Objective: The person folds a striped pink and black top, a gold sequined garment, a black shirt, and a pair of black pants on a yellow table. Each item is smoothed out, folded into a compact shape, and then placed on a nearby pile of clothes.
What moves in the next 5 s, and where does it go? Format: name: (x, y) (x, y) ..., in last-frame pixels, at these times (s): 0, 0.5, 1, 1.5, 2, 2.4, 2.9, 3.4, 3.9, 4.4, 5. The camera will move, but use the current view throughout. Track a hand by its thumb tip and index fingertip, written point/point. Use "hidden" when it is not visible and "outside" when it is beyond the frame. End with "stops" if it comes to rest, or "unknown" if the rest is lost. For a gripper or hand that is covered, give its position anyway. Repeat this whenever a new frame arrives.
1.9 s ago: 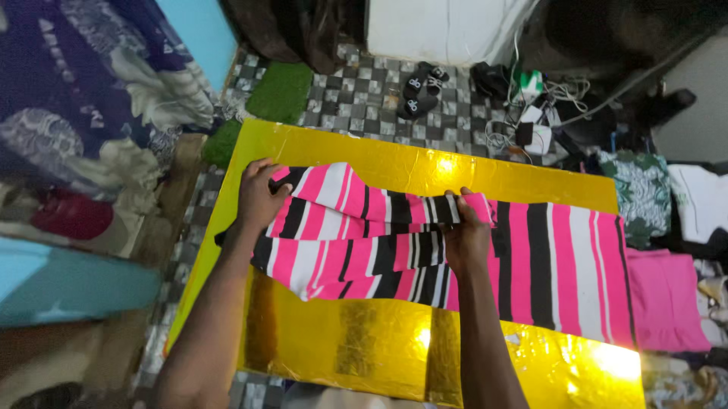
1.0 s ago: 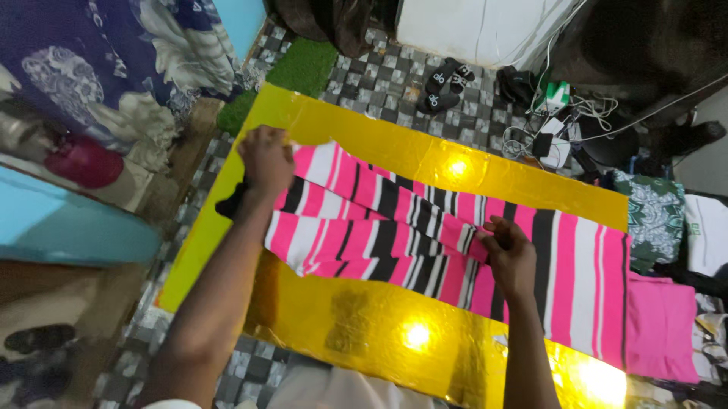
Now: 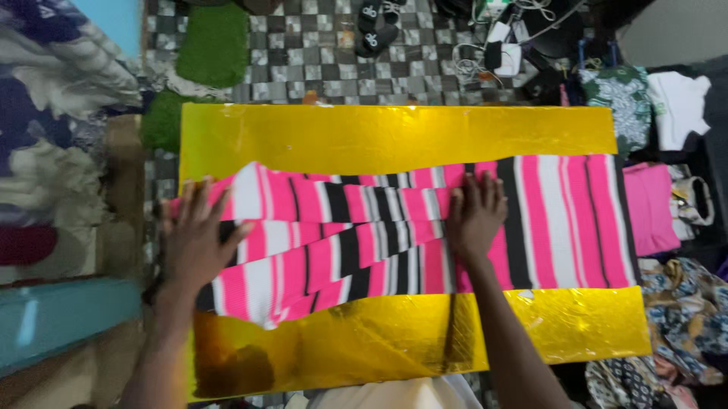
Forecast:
pink, black and white striped top: (404, 233) (385, 255) (388, 246) (446, 235) (458, 235) (425, 220) (395, 217) (397, 249) (376, 252) (371, 222) (372, 212)
left hand: (249, 229)/(227, 187) (422, 260)/(403, 225) (478, 256)/(455, 208) (550, 252)/(530, 202) (416, 212)/(434, 198) (393, 187)/(408, 181) (264, 178)/(283, 162) (344, 227)/(319, 199) (372, 245)/(346, 213) (478, 252)/(456, 215) (473, 271)/(472, 264)
right hand: (456, 191)/(469, 174) (616, 233)/(631, 229) (599, 245)/(581, 240) (727, 250)/(717, 238) (513, 293)/(490, 246) (422, 291)/(424, 243) (332, 294)/(310, 269) (504, 192)/(517, 173) (492, 201)/(481, 175) (475, 185)/(477, 152) (474, 135)/(466, 134)

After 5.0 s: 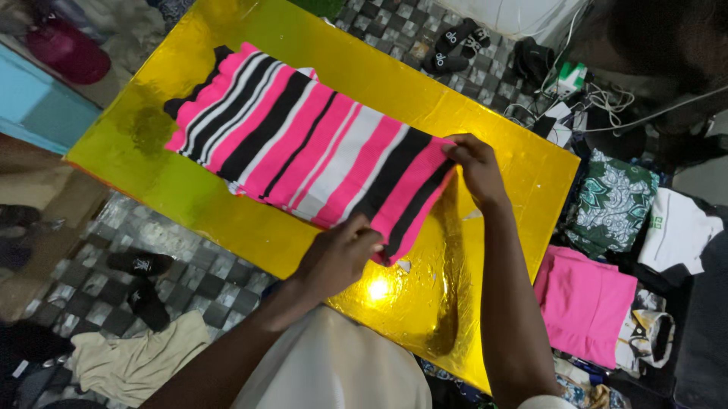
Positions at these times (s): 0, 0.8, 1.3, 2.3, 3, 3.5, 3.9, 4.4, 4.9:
pink, black and white striped top: (316, 153) (355, 165) (362, 164) (453, 220) (457, 253) (482, 270) (457, 273) (378, 236) (388, 209)
left hand: (375, 254)/(376, 248) (333, 186)/(323, 150) (248, 145)/(216, 132) (646, 355)/(686, 323) (479, 287)/(485, 238) (512, 299)/(518, 255) (398, 197)/(430, 202) (355, 200)/(358, 203) (323, 178)/(336, 145)
right hand: (453, 150)/(447, 148) (456, 205)/(462, 177) (365, 211)/(364, 197) (542, 254)/(538, 237) (669, 364)/(663, 344) (692, 360)/(687, 336) (471, 251)/(478, 232) (476, 256)/(494, 245) (488, 230)/(517, 220)

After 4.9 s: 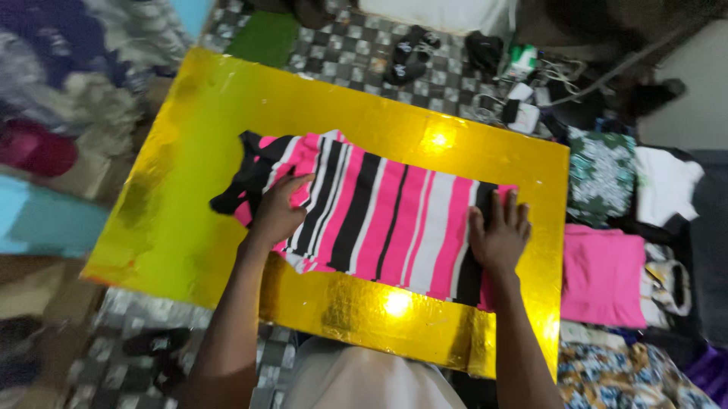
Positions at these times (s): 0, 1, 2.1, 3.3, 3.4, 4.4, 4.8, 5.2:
pink, black and white striped top: (373, 218) (353, 180) (348, 187) (353, 201) (331, 202) (237, 206) (237, 206) (331, 243)
left hand: (303, 206)/(306, 172) (270, 201)/(254, 185) (357, 177)/(346, 141) (336, 173)/(360, 166) (308, 168)/(342, 167) (205, 194)/(203, 165) (208, 193)/(194, 165) (271, 275)/(263, 245)
right hand: (472, 211)/(497, 193) (317, 109)/(324, 106) (404, 165)/(424, 146) (467, 236)/(460, 206) (437, 232)/(434, 193) (280, 185)/(314, 159) (257, 249)/(282, 220) (400, 263)/(432, 260)

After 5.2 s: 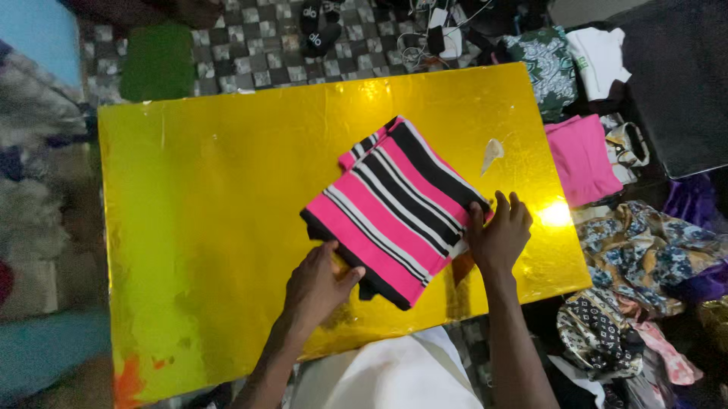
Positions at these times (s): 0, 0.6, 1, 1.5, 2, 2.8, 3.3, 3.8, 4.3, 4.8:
pink, black and white striped top: (395, 212) (398, 215) (493, 112) (437, 203) (437, 203) (426, 261) (564, 289) (607, 247) (552, 162) (549, 155)
left hand: (358, 263)/(333, 240) (407, 176)/(387, 148) (469, 111)/(464, 63) (374, 222)/(390, 214) (422, 195)/(413, 170) (430, 251)/(427, 227) (603, 277)/(582, 242) (602, 222)/(594, 211) (558, 152)/(517, 136) (538, 158)/(559, 114)
right hand: (466, 205)/(494, 192) (483, 200)/(488, 190) (631, 126)/(653, 108) (558, 279)/(541, 271) (476, 206)/(491, 183) (493, 256)/(495, 239) (681, 308)/(679, 282) (709, 249)/outside (620, 150)/(634, 130) (575, 167)/(585, 123)

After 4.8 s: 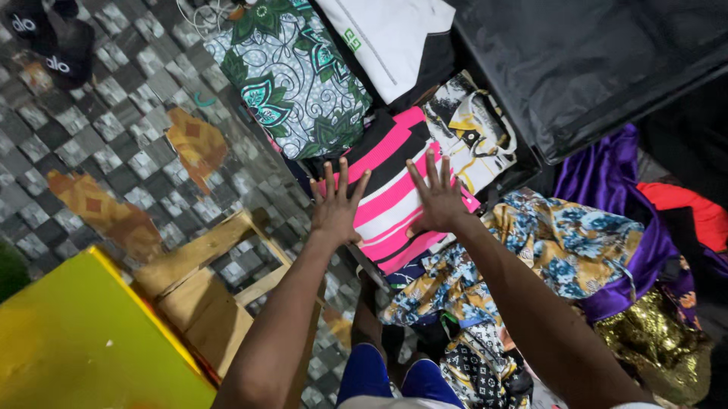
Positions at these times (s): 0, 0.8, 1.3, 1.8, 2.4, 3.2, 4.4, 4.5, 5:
gold sequined skirt with black waistband: (654, 339) (654, 339) (654, 339) (654, 339) (654, 339) (654, 339) (632, 359) (636, 367) outside
blue and mustard floral garment: (535, 250) (535, 250) (535, 250) (524, 282) (553, 285) (543, 277) (588, 393) (583, 370) (511, 356)
left hand: (359, 242)/(366, 169) (353, 224)/(364, 172) (384, 262)/(379, 191) (389, 261)/(387, 213) (392, 264)/(387, 212) (394, 268)/(387, 204) (586, 384)/(597, 381) (601, 363)/(594, 340) outside
right hand: (409, 237)/(409, 161) (404, 236)/(438, 179) (397, 242)/(443, 191) (421, 351)/(427, 327) (419, 264)/(417, 243) (443, 316)/(448, 299) (645, 406)/(648, 391) outside/(639, 396) outside

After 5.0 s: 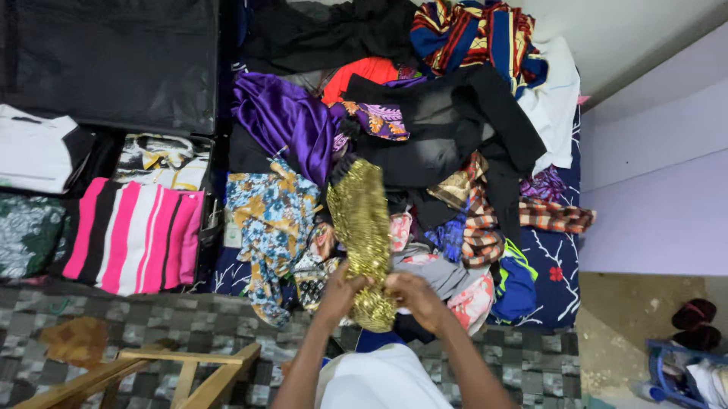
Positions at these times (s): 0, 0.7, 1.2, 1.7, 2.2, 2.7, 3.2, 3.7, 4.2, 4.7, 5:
gold sequined skirt with black waistband: (362, 239) (300, 348) outside outside outside outside outside outside outside outside outside
left hand: (371, 281)/(366, 260) (250, 400)/(272, 357) outside outside outside outside outside outside outside outside outside
right hand: (391, 282)/(382, 277) outside/(315, 378) outside outside outside outside outside outside unknown

